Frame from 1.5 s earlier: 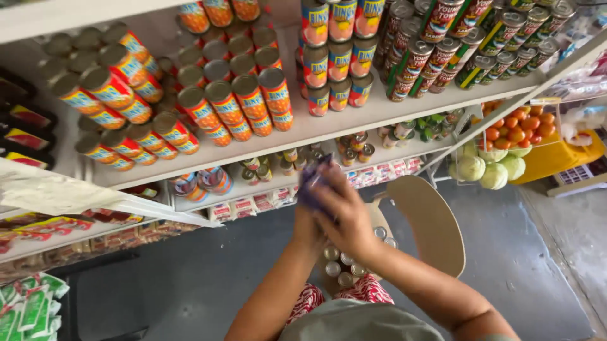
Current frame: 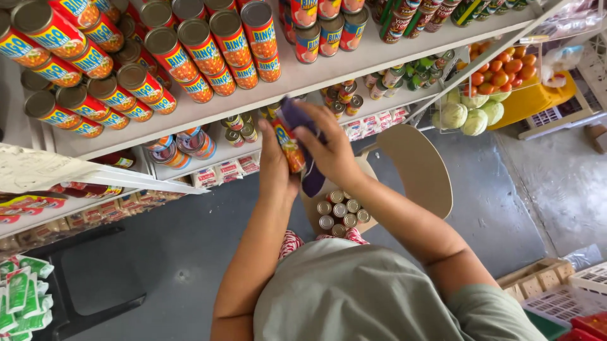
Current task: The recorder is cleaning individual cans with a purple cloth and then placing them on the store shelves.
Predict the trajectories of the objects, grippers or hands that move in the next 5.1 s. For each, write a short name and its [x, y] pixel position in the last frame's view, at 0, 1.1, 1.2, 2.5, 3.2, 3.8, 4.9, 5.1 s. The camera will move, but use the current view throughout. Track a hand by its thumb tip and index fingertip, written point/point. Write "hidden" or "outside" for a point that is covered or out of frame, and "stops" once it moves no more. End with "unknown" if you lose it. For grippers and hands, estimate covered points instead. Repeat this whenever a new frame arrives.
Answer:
purple cloth with white stripes: [305, 142] [309, 142] [332, 157] [330, 165] [274, 53] [245, 29] [228, 16] [258, 23]
red-orange Bingo can: [288, 144] [279, 128] [275, 126] [287, 144] outside outside outside outside
left hand: [260, 121]/[289, 114] [262, 117]/[282, 118] [264, 110]/[277, 115] [310, 156]/[291, 127] [216, 13]/outside outside outside outside
right hand: [296, 131]/[293, 105] [306, 147]/[299, 128] [313, 141]/[308, 120] [295, 145]/[292, 127] [217, 24]/outside outside outside outside

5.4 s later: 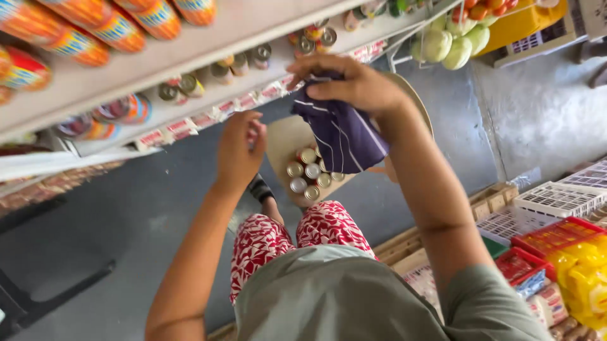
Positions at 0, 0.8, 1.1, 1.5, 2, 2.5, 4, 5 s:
purple cloth with white stripes: [340, 131] [356, 158] [382, 150] [364, 136] [283, 154] [216, 181] [244, 169] [270, 161]
red-orange Bingo can: [351, 151] [336, 133] [342, 117] [337, 151] [251, 173] [225, 196] [225, 154] [195, 127]
left hand: [263, 129]/[259, 116] [340, 127]/[344, 121] [346, 121]/[342, 96] [320, 116]/[336, 111] [224, 143]/[232, 124] [167, 147]/[217, 124] [173, 132]/[226, 112] [156, 100]/[192, 91]
right hand: [312, 96]/[291, 71] [340, 141]/[344, 122] [372, 125]/[371, 121] [350, 154]/[367, 128] [269, 133]/[272, 132] [210, 195]/[199, 165] [236, 184]/[227, 152] [258, 171]/[246, 150]

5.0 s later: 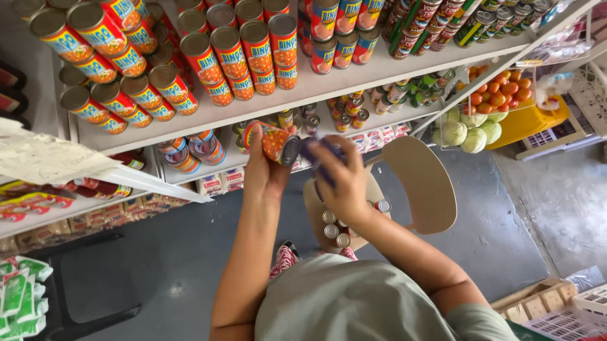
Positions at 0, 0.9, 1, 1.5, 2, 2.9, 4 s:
purple cloth with white stripes: [322, 156] [300, 145] [306, 157] [305, 162] [314, 188] [304, 160] [314, 159]
red-orange Bingo can: [273, 143] [270, 143] [267, 143] [263, 139] [268, 137] [286, 155] [293, 161]
left hand: [254, 126]/[271, 129] [250, 129]/[269, 128] [244, 124]/[265, 124] [242, 124]/[261, 123] [247, 124]/[267, 126] [256, 142]/[273, 133] [309, 181]/[288, 146]
right hand: [312, 168]/[310, 143] [303, 160]/[290, 138] [306, 173]/[293, 149] [307, 179]/[291, 159] [304, 186]/[295, 168] [304, 176]/[301, 167] [322, 179]/[306, 166]

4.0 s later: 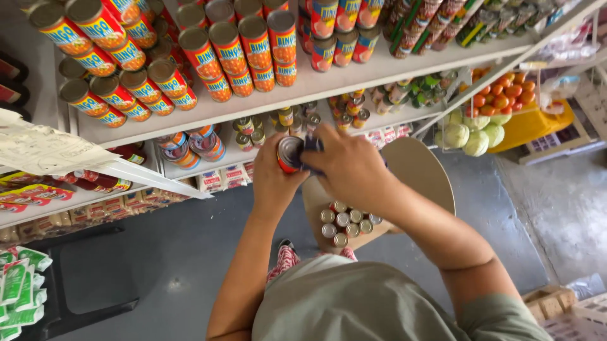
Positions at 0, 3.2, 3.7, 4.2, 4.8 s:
purple cloth with white stripes: [312, 152] hidden hidden [338, 58] [340, 205]
red-orange Bingo can: [291, 154] outside outside hidden hidden
left hand: [307, 175]/[287, 139] outside outside [277, 83]/[266, 64] [320, 209]/[328, 197]

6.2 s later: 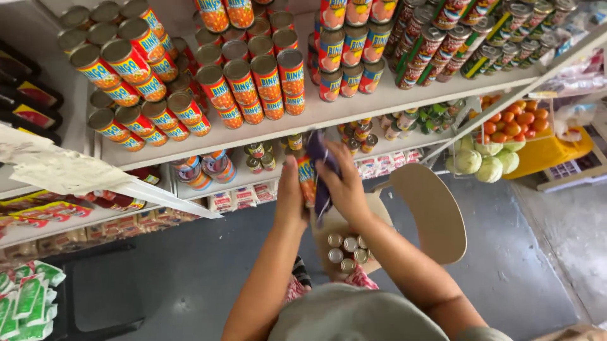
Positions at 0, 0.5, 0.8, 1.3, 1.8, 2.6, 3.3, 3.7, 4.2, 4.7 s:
purple cloth with white stripes: [321, 170] [301, 156] [312, 175] [309, 173] [311, 167] [307, 150] [308, 151] [300, 164] [317, 182] [339, 177]
red-orange Bingo can: [306, 180] [290, 175] [284, 154] [288, 149] [290, 139] [298, 121] [295, 144] [264, 152] [260, 140] [286, 118]
left hand: [286, 156]/[299, 151] [278, 138]/[296, 134] [269, 137]/[291, 139] [266, 137]/[286, 139] [267, 135]/[286, 137] [320, 172]/[303, 147] [321, 178]/[304, 147] [281, 148]/[283, 144] [313, 160]/[271, 140] [343, 171]/[309, 144]
right hand: [315, 170]/[311, 150] [300, 155]/[294, 132] [314, 184]/[303, 163] [313, 192]/[300, 167] [312, 183]/[302, 161] [315, 160]/[303, 150] [317, 173]/[302, 157] [295, 171]/[299, 143] [317, 160]/[318, 153] [336, 153]/[333, 151]

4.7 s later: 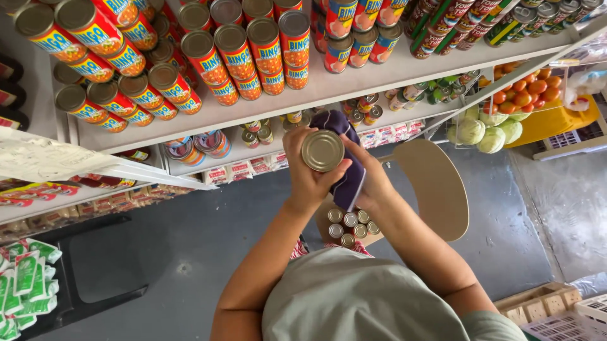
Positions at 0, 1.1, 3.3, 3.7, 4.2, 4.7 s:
purple cloth with white stripes: [345, 166] [328, 4] [375, 71] [375, 188] [383, 166] [378, 150]
red-orange Bingo can: [322, 152] outside hidden hidden hidden hidden
red-orange Bingo can: hidden [364, 183] [364, 183] [359, 172] [356, 159] [361, 149]
left hand: [352, 162]/[314, 131] outside [330, 91]/[328, 83] [353, 178]/[362, 170] [361, 170]/[356, 151] [364, 145]/[362, 143]
right hand: [343, 140]/[338, 136] outside [368, 55]/[356, 43] [372, 176]/[386, 181] [385, 160]/[393, 159] [377, 150]/[382, 136]

